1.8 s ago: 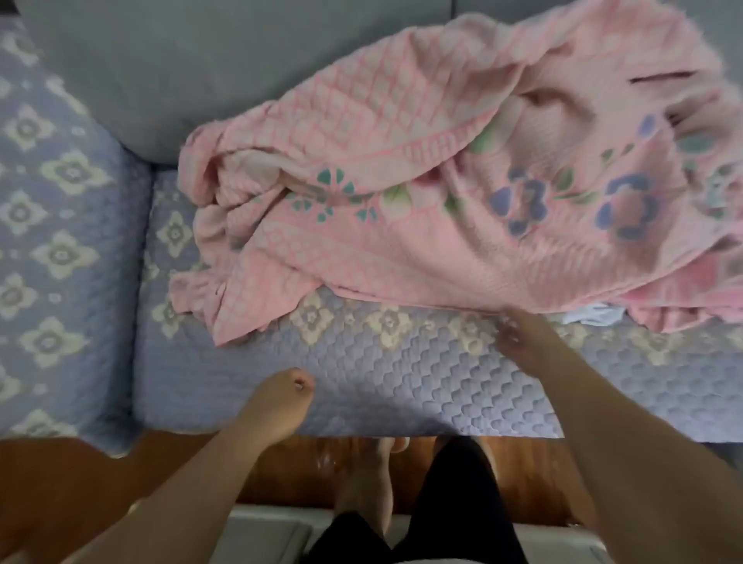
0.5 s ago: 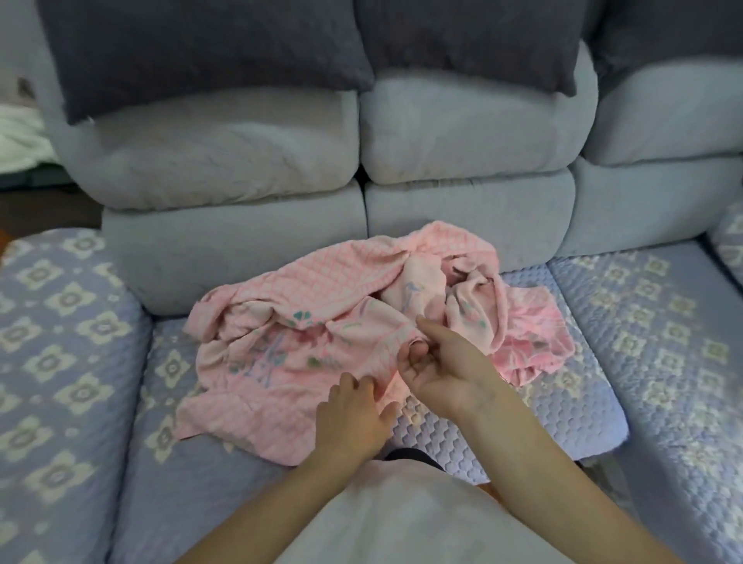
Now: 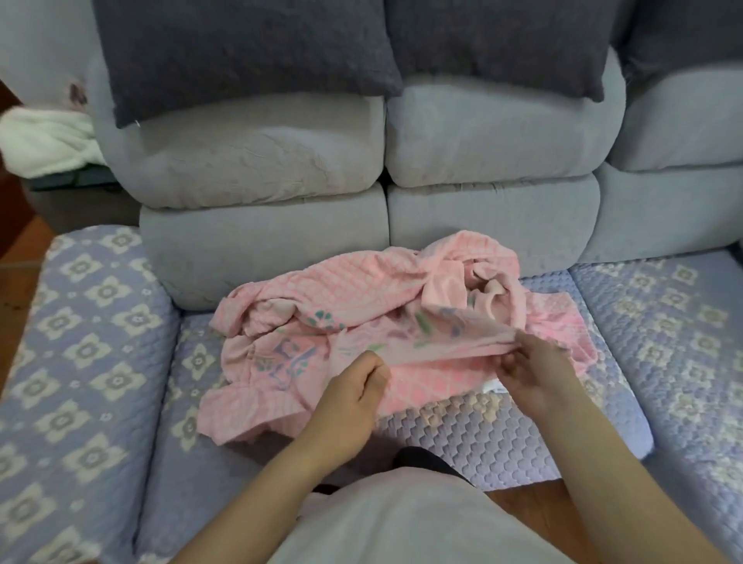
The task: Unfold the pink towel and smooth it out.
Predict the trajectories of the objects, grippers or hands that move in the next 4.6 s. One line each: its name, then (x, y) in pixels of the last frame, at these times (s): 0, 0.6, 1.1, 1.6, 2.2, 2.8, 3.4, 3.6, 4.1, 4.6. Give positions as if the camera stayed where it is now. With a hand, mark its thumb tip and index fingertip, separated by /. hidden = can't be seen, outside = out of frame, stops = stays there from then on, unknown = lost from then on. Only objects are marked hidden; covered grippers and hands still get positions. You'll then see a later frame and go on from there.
pink floral towel: (383, 331) (376, 339) (384, 325) (396, 329) (397, 329) (405, 395) outside outside (587, 76) (486, 241)
left hand: (386, 367)/(383, 390) (340, 408)/(348, 387) (313, 410)/(307, 413) (394, 423)/(401, 408) (318, 393)/(309, 380) (326, 541)/(299, 518) unknown
right hand: (508, 338)/(503, 337) (445, 392)/(425, 372) (580, 297)/(564, 292) (423, 388)/(402, 359) (527, 315)/(504, 288) (499, 507)/(517, 487) unknown

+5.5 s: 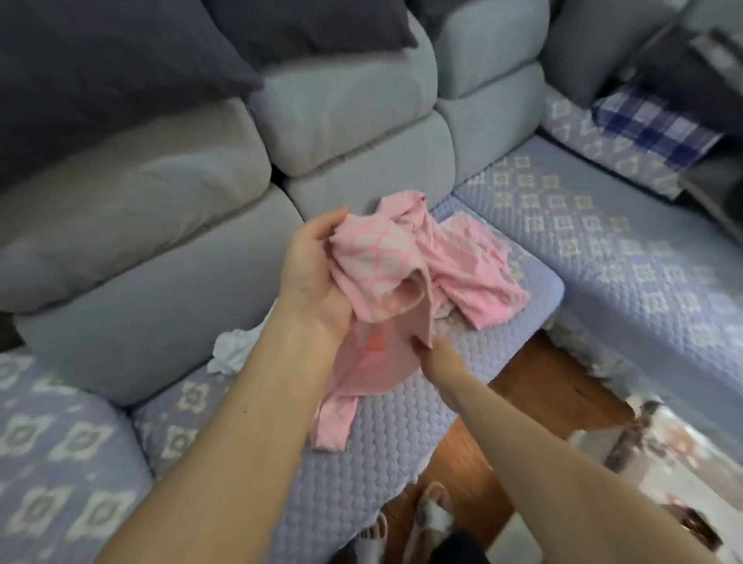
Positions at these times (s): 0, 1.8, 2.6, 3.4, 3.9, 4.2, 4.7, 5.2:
pink floral towel: (401, 297) hidden outside (418, 241) (314, 294) (327, 314) (359, 347) (389, 342)

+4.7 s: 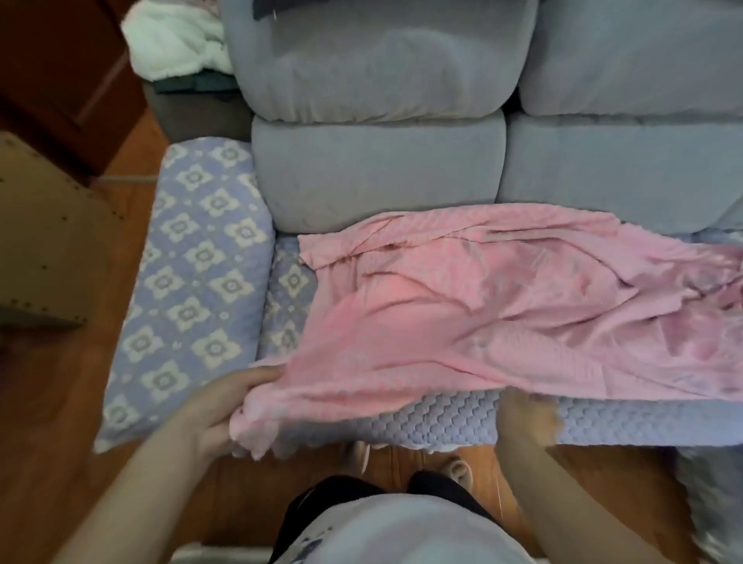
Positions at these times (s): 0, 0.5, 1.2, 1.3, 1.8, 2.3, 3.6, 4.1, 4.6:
pink floral towel: (488, 308) (521, 326) (495, 334) (486, 340) (542, 327) (641, 327) (620, 317) (720, 331) outside
left hand: (285, 376)/(301, 394) (222, 376)/(231, 371) (228, 357)/(228, 366) (221, 353)/(209, 357) (548, 407)/(526, 389) (689, 451)/(629, 460) (497, 300)/(482, 294) unknown
right hand: (514, 392)/(517, 395) (554, 373)/(541, 365) (587, 448)/(575, 452) (563, 452)/(549, 448) (545, 443)/(526, 430) (678, 382)/(631, 386) outside unknown

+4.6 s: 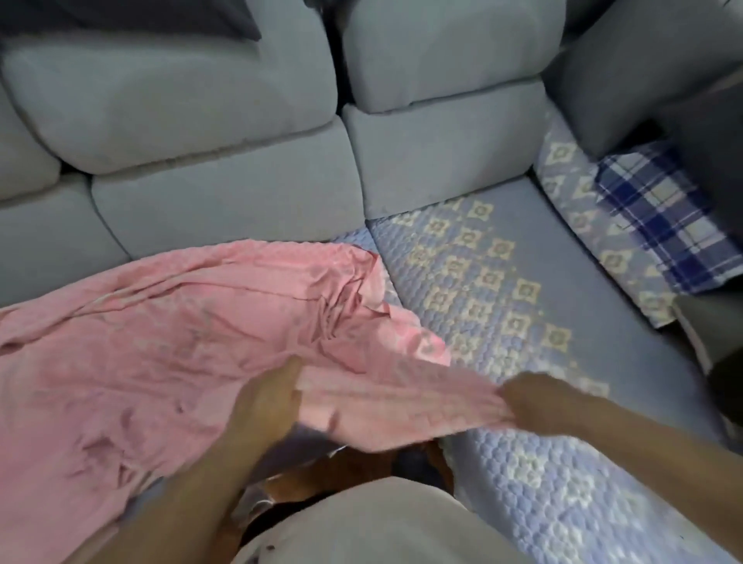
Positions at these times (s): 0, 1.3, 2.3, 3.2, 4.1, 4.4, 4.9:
pink floral towel: (221, 361) (408, 361) (390, 308) (385, 374) (419, 225) (416, 250) (472, 331)
left hand: (296, 386)/(302, 366) (387, 404)/(393, 400) (352, 264)/(355, 255) (341, 360)/(334, 367) (369, 123)/(354, 105) (415, 305)/(422, 291) (486, 474)/(481, 463)
right hand: (495, 421)/(507, 412) (624, 416)/(630, 406) (486, 270)/(483, 274) (494, 368)/(494, 375) (494, 162)/(527, 151) (522, 317)/(527, 302) (647, 485)/(669, 510)

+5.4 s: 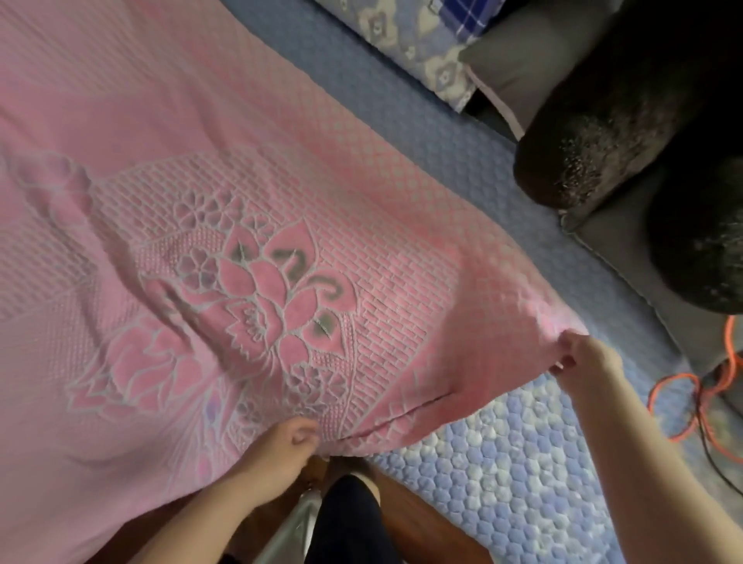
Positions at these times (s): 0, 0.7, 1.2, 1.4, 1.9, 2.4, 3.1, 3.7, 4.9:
pink floral towel: (209, 279) outside outside outside outside outside hidden hidden hidden
left hand: (316, 435)/(323, 424) outside outside outside outside outside unknown
right hand: (555, 343)/(560, 334) outside outside outside outside outside unknown

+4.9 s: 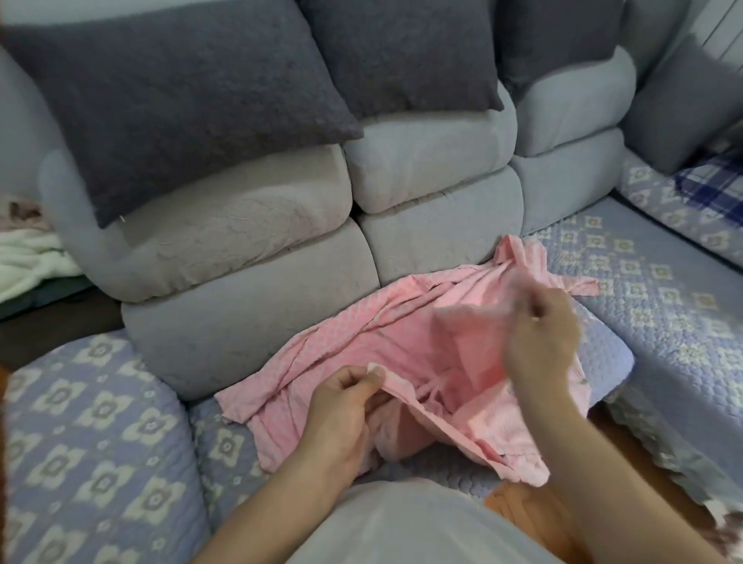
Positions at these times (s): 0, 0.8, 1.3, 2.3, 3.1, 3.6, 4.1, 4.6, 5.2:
pink floral towel: (430, 361) (465, 349) (483, 339) (470, 349) (467, 345) (469, 322) (463, 339) (422, 338) (448, 358)
left hand: (383, 377)/(383, 383) (400, 369)/(422, 381) (406, 337)/(411, 343) (469, 207)/(493, 217) (466, 164)/(496, 171) (426, 129)/(451, 134) (379, 210)/(393, 193) (329, 145)/(327, 169) (487, 273)/(477, 249)
right hand: (523, 295)/(507, 303) (407, 400)/(395, 381) (438, 376)/(432, 348) (508, 359)/(502, 354) (580, 328)/(595, 346) (653, 329)/(636, 307) (659, 289)/(646, 279) (558, 325)/(554, 325) (554, 354)/(557, 352)

